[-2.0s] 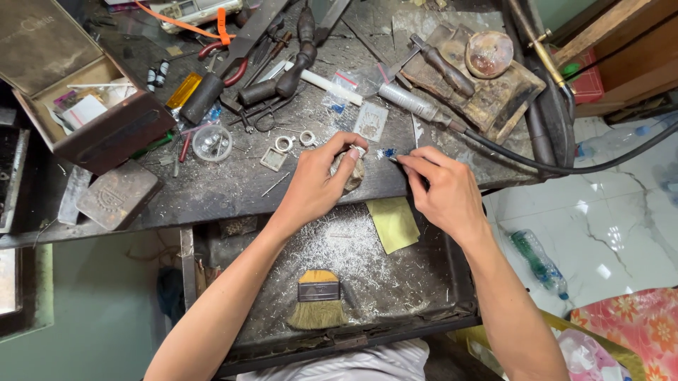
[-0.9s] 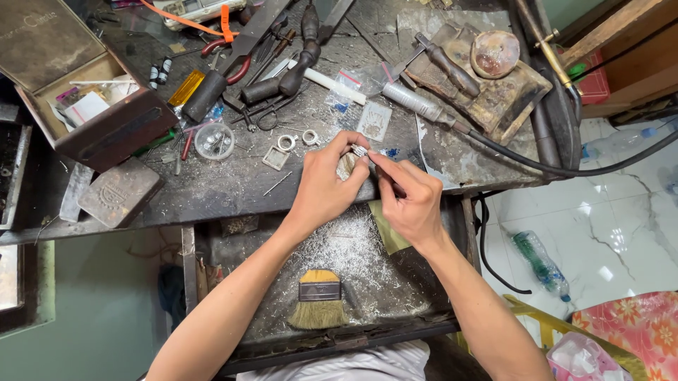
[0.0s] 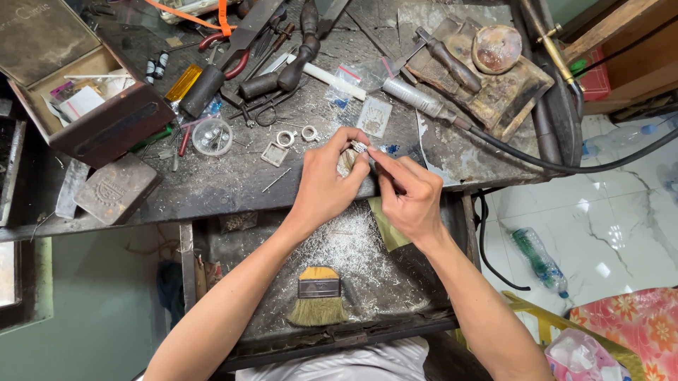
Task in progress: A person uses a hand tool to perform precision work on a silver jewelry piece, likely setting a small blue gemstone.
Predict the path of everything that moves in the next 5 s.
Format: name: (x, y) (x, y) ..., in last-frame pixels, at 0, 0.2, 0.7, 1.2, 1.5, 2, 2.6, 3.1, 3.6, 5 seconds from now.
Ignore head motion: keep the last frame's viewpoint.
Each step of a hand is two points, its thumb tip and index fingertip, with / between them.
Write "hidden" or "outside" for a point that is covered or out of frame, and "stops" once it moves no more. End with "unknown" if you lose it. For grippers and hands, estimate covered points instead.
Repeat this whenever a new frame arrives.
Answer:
small pointed setting tool: (373, 162) (372, 163) (373, 164) (374, 164) (375, 164) (374, 166) (373, 163) (374, 163) (387, 152) (390, 135)
left hand: (360, 158)/(366, 146) (362, 159)/(367, 146) (362, 159)/(368, 146) (362, 158)/(368, 145) (364, 156)/(370, 144) (364, 157)/(370, 145) (364, 157)/(371, 146) (364, 158)/(372, 147) (352, 154)/(369, 143) (345, 147)/(366, 141)
right hand: (381, 168)/(366, 155) (382, 168)/(366, 155) (384, 169)/(366, 157) (381, 166)/(364, 159) (382, 164)/(366, 161) (382, 164)/(368, 168) (387, 165)/(372, 172) (386, 166)/(372, 173) (401, 159)/(383, 150) (404, 142)/(388, 133)

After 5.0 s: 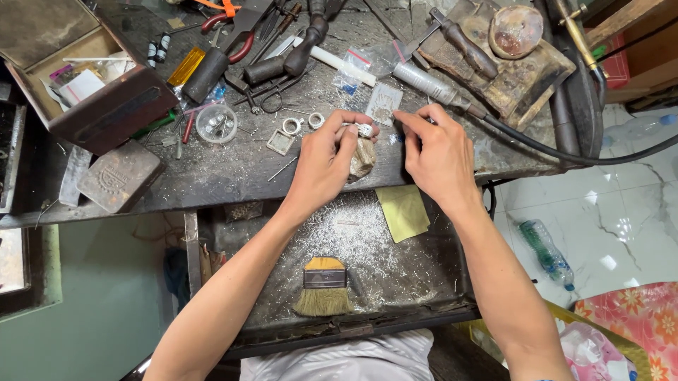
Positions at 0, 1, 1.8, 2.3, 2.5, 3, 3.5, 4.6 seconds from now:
small pointed setting tool: (397, 121) (412, 143) stops
right hand: (412, 128)/(395, 118) (429, 151)/(410, 140) (428, 148)/(413, 138) stops

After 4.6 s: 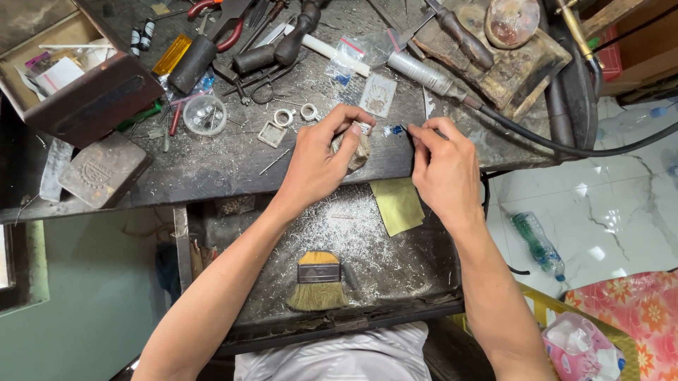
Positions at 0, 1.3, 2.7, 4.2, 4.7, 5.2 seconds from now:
small pointed setting tool: (409, 133) (414, 133) (378, 140) stops
right hand: (420, 138)/(409, 130) (423, 136)/(412, 127) (391, 150)/(371, 133) stops

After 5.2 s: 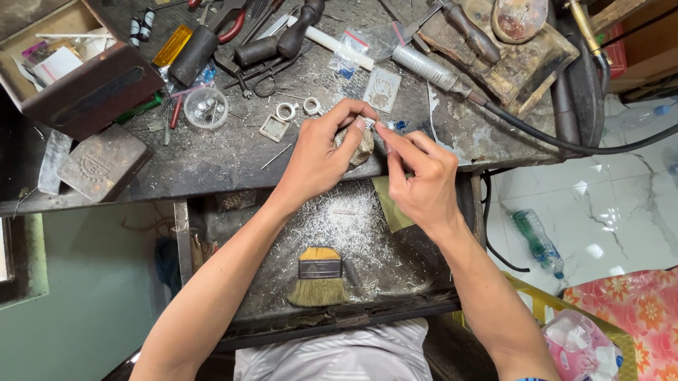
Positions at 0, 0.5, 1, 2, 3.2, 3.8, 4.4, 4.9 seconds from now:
small pointed setting tool: (383, 140) (382, 140) (383, 142) (382, 139) (380, 139) (378, 141) (399, 106) (387, 100)
right hand: (395, 146)/(375, 131) (392, 144)/(372, 133) (394, 145)/(373, 136) (389, 143)/(370, 133) (390, 144)/(372, 135) (387, 143)/(370, 139) (414, 114)/(396, 104) (405, 108)/(387, 101)

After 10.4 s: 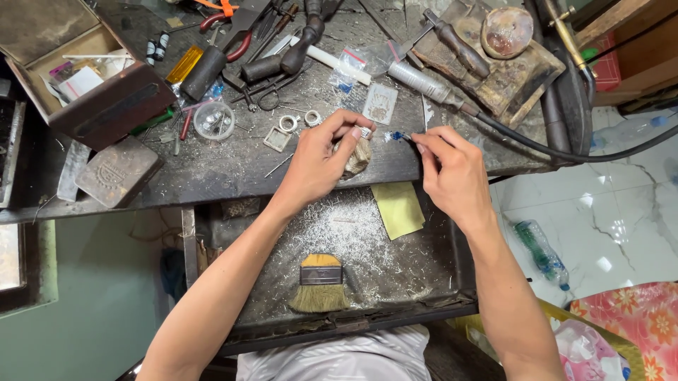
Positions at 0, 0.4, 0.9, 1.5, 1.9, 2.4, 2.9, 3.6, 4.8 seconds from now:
small pointed setting tool: (411, 141) (409, 139) (410, 139) (398, 124) (387, 123) (409, 140) (409, 140) (402, 138) (379, 142)
right hand: (425, 144)/(413, 139) (424, 146)/(412, 141) (423, 145)/(410, 139) (408, 127)/(396, 122) (403, 125)/(385, 126) (424, 146)/(408, 141) (422, 144)/(410, 141) (411, 142)/(397, 135) (389, 144)/(371, 136)

